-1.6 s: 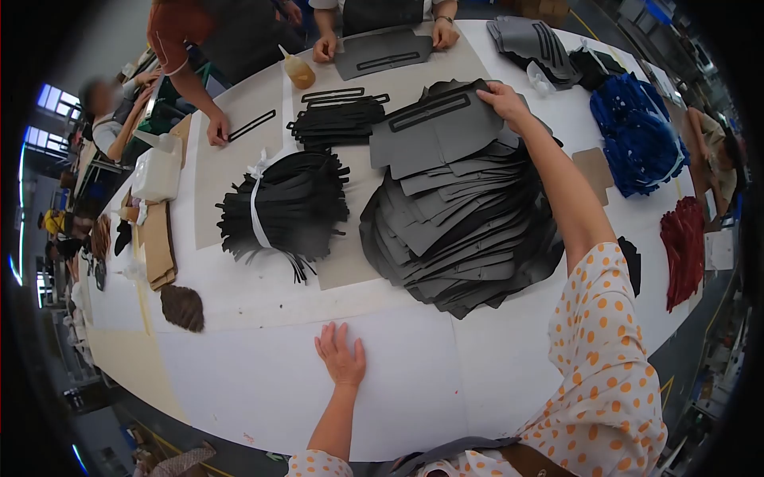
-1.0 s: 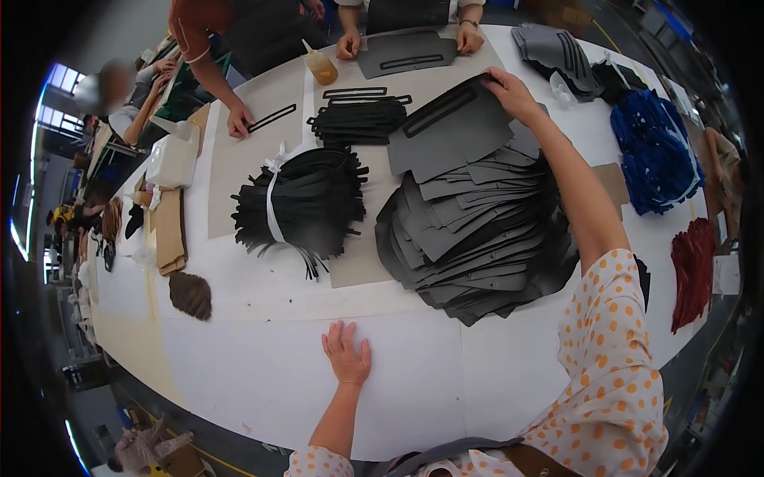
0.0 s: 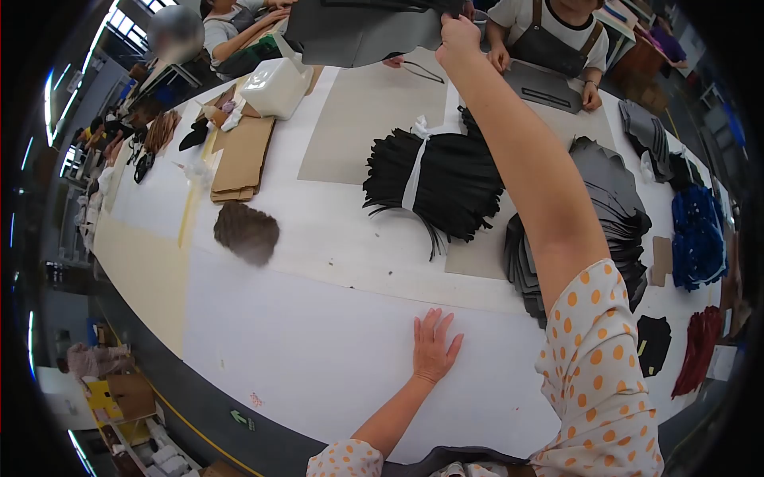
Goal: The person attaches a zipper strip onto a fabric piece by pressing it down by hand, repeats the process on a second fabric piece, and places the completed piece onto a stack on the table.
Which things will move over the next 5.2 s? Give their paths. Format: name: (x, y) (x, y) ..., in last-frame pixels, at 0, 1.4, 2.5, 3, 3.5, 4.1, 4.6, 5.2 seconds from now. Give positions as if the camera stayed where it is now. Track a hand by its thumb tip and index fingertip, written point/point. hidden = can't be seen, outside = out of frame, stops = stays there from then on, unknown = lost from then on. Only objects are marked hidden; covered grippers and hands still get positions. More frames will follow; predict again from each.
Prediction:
gray fabric piece with black zipper strip: (364, 29) (371, 117) (400, 93) (426, 67) stops
left hand: (456, 336)/(447, 315) (344, 308)/(333, 286) stops
right hand: (444, 13)/(441, 9) (412, 115)/(396, 111) (411, 104)/(401, 99) (442, 105)/(431, 96) (420, 94)/(409, 81) (412, 86)/(407, 76) (429, 79)/(425, 64) (389, 314)/(382, 302)

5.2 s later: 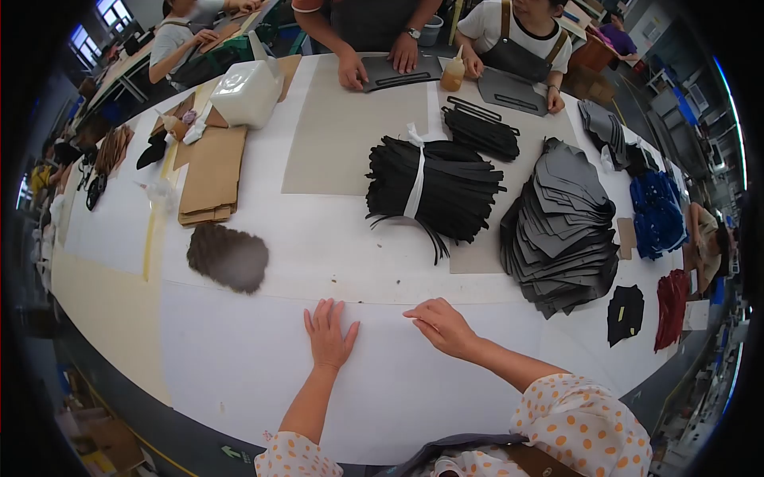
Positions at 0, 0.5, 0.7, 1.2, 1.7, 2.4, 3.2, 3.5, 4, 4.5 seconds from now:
right hand: (418, 322)/(409, 311) (448, 362)/(444, 340) unknown

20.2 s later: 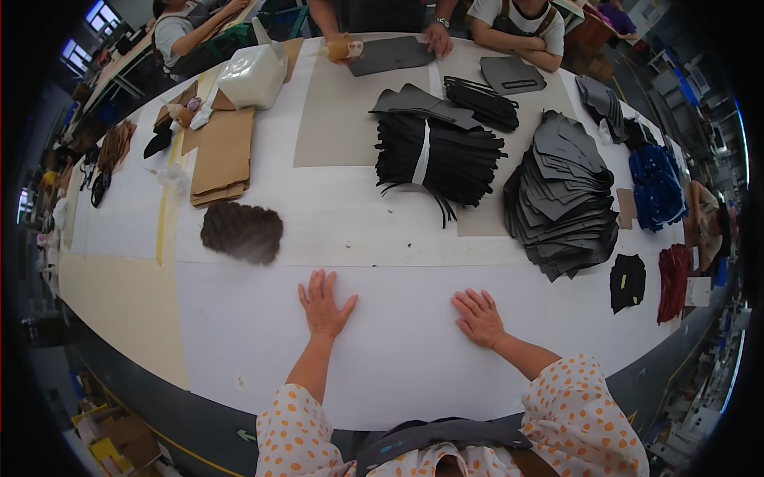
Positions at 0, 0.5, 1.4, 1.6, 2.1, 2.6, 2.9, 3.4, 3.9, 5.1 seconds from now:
left hand: (353, 298)/(332, 275) (351, 298)/(332, 274) (352, 299)/(331, 275) (352, 300)/(331, 276) (340, 290)/(316, 272) (332, 287)/(314, 272) (331, 287)/(314, 272) (332, 285)/(314, 272) (333, 287)/(313, 273) (392, 456)/(393, 456)

